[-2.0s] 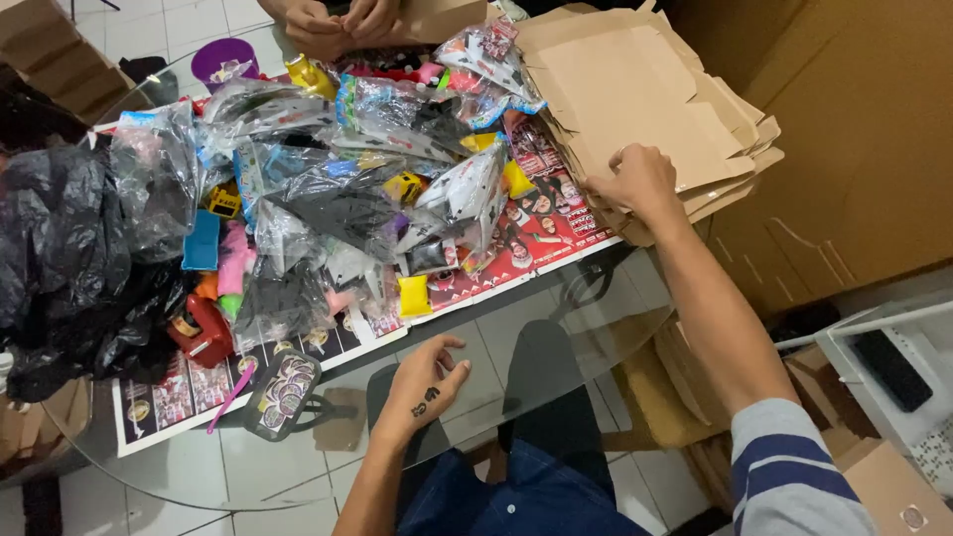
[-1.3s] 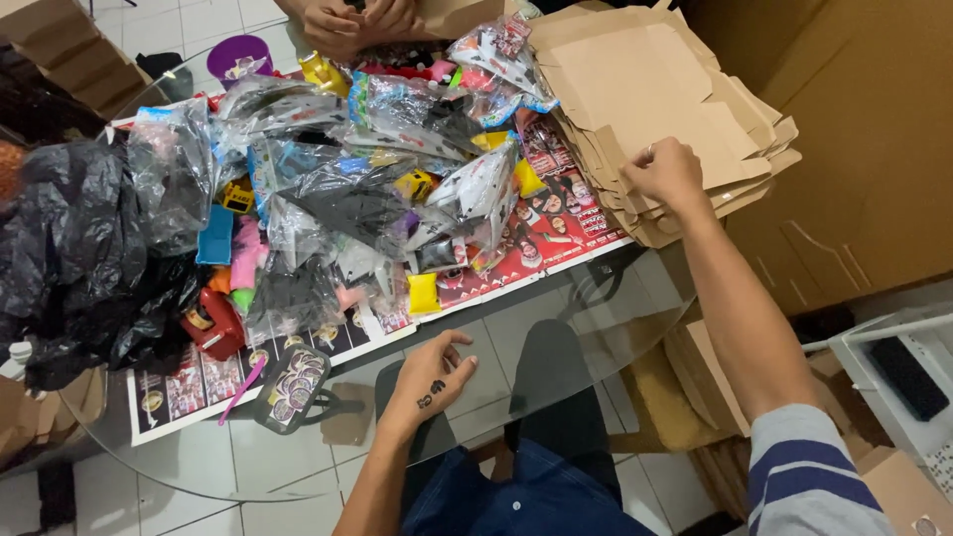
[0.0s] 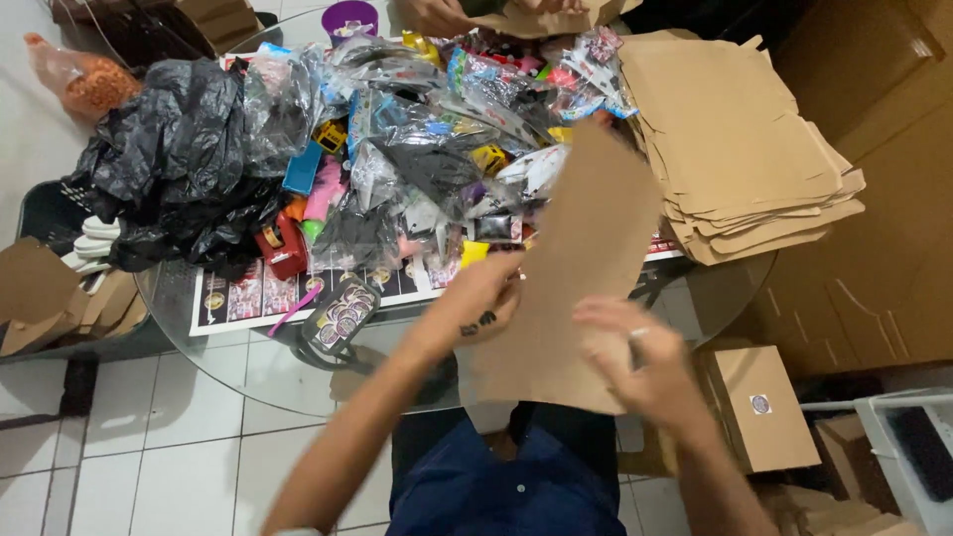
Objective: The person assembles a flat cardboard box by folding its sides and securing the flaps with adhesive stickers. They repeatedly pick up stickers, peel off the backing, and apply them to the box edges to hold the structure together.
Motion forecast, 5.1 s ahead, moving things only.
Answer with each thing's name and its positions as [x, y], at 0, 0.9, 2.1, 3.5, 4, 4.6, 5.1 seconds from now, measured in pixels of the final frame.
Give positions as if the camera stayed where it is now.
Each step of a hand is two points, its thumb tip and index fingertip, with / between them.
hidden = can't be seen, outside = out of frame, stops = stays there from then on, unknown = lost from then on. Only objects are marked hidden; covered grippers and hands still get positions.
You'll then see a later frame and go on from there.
brown cardboard box blank: [566, 275] [550, 335] [522, 283] [515, 317] [518, 317] [533, 336] [556, 325]
left hand: [522, 290]/[528, 279] [580, 287]/[614, 259] [575, 279]/[570, 270] [582, 302]/[573, 314] [528, 319]/[522, 322] [538, 323]/[529, 321] [611, 320]/[584, 313]
right hand: [578, 347]/[574, 317] [615, 317]/[619, 340] [621, 307]/[635, 314] [638, 316]/[639, 327] [645, 317]/[648, 325] [655, 328]/[661, 317] [651, 311]/[658, 319]

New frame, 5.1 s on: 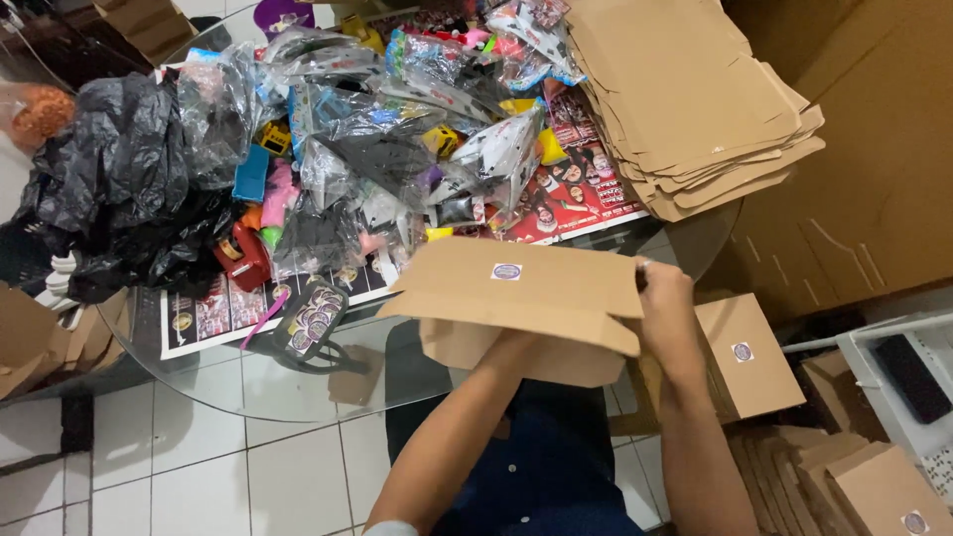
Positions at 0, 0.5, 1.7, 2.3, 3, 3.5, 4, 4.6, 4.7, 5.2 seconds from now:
brown cardboard box blank: [518, 305] [532, 307] [522, 261] [525, 262] [513, 251] [521, 270] [514, 263] [522, 255] stops
left hand: [569, 293]/[548, 289] [584, 299]/[559, 288] [574, 271]/[579, 277] [465, 289]/[468, 277] [442, 311]/[437, 302] [445, 315]/[427, 293] [444, 316]/[438, 288] [435, 316]/[439, 303] [440, 317]/[446, 302] [446, 318]/[450, 310]
right hand: [608, 279]/[616, 286] [601, 277]/[605, 288] [588, 266]/[591, 269] [591, 262]/[588, 266] [444, 295]/[468, 310] [450, 264]/[466, 308] [438, 282]/[456, 311] [455, 264]/[464, 277] [435, 274]/[466, 298] [416, 281]/[462, 277]

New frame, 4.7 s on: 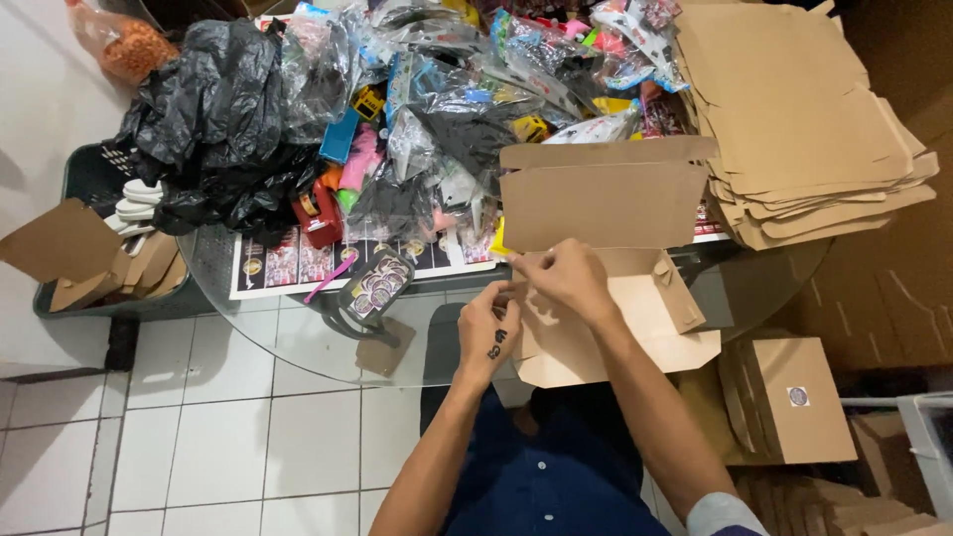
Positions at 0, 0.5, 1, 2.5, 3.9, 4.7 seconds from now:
brown cardboard box blank: [608, 253] [601, 253] [600, 255] [603, 298] [589, 255] [588, 253]
left hand: [510, 304]/[517, 290] [515, 306]/[519, 299] [519, 300]/[523, 298] [504, 273]/[510, 275] [515, 277]/[514, 289] [513, 280]/[516, 281]
right hand: [515, 260]/[541, 290] [492, 264]/[534, 268] [494, 263]/[532, 257] [545, 276]/[543, 261] [529, 276]/[526, 282] [513, 277]/[515, 276]

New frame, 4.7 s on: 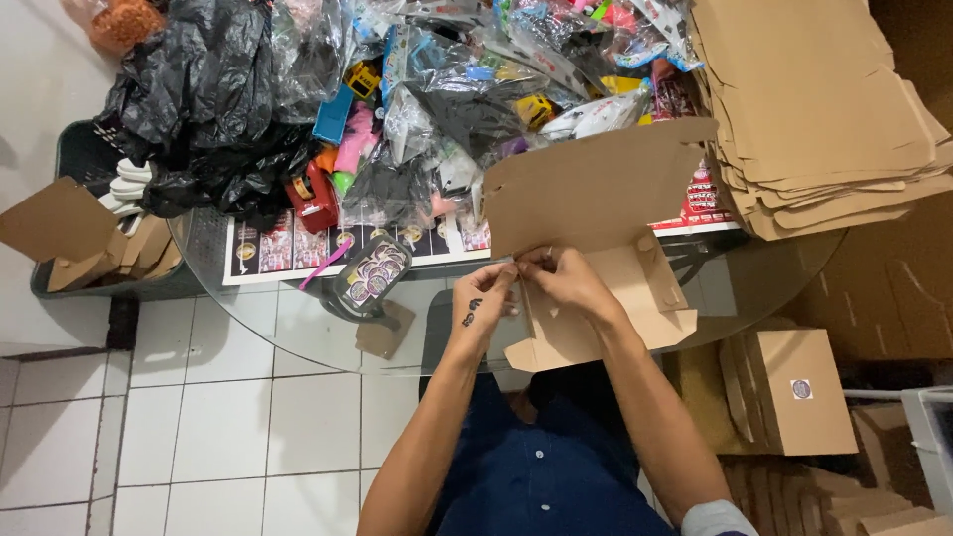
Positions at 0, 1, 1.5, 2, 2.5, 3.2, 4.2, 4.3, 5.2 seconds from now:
brown cardboard box blank: [591, 243] [591, 242] [584, 243] [580, 271] [573, 224] [567, 243] [562, 255] [558, 257] [555, 262]
left hand: [513, 270]/[517, 271] [508, 297]/[503, 273] [510, 305]/[492, 275] [489, 256]/[481, 198] [479, 207]/[489, 196] [497, 198]/[502, 197] [472, 177]/[483, 201] [467, 178]/[480, 201] [478, 189]/[475, 191]
right hand: [514, 267]/[515, 265] [507, 269]/[517, 266] [504, 268]/[524, 277] [646, 224]/[671, 229] [676, 171]/[681, 146] [623, 185]/[624, 176] [631, 185]/[635, 192] [609, 219]/[641, 181] [649, 186]/[650, 200]

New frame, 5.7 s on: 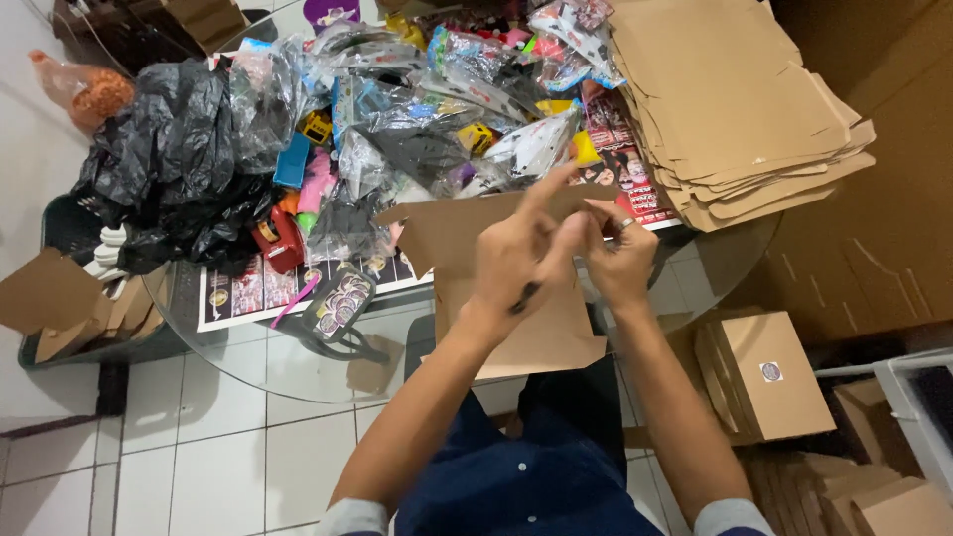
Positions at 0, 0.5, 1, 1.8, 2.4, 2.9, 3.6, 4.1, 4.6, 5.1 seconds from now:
brown cardboard box blank: [506, 278] [499, 274] [489, 290] [489, 296] [490, 298] [493, 295] [491, 291] [494, 293] [498, 283] [496, 282]
left hand: [578, 218]/[571, 166] [570, 219]/[583, 208] [565, 240]/[563, 238] [578, 247]/[574, 246] [586, 243]/[580, 246] [578, 247]/[583, 245] [573, 247]/[567, 236] [591, 256]/[570, 223] [568, 230]/[584, 188] [599, 243]/[589, 236]
right hand: [585, 210]/[582, 208] [591, 215]/[584, 214] [582, 233]/[575, 222] [587, 233]/[581, 233] [589, 238]/[583, 241] [585, 240]/[584, 240] [583, 244]/[582, 238] [590, 239]/[589, 236] [608, 232]/[594, 235] [602, 231]/[590, 234]

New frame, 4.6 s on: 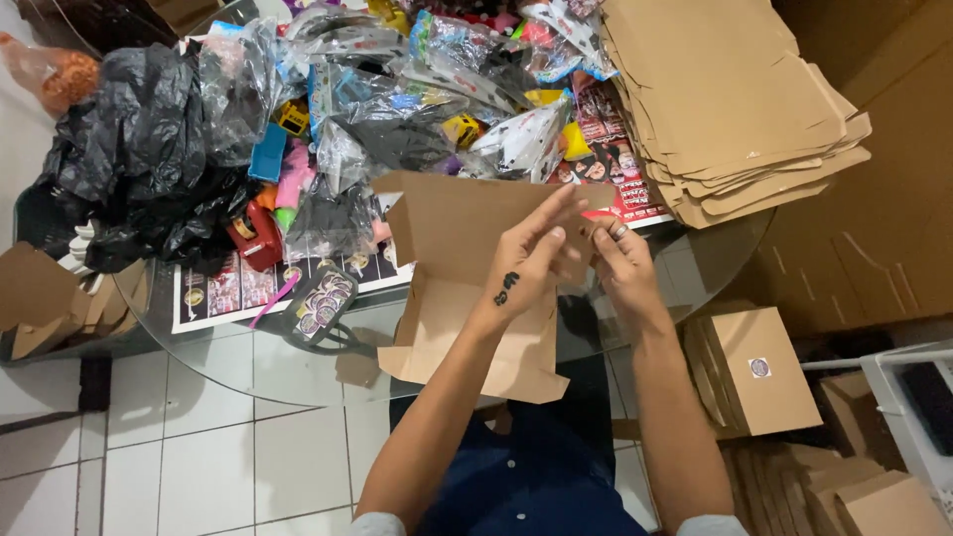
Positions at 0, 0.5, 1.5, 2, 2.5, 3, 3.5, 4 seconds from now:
brown cardboard box blank: [484, 283] [482, 282] [488, 282] [505, 275] [506, 269] stops
left hand: [556, 230]/[573, 186] [588, 243]/[578, 235] [476, 276]/[482, 257] [222, 290]/[226, 284] [240, 240]/[254, 253] [243, 243]/[255, 252] [241, 254]/[258, 259] [228, 254]/[239, 256]
right hand: [598, 231]/[583, 233] [592, 229]/[580, 231] [591, 223]/[584, 227] [589, 214]/[585, 211] [594, 223]/[590, 209] [594, 225]/[594, 226] [595, 225]/[597, 228] [596, 227]/[604, 205]

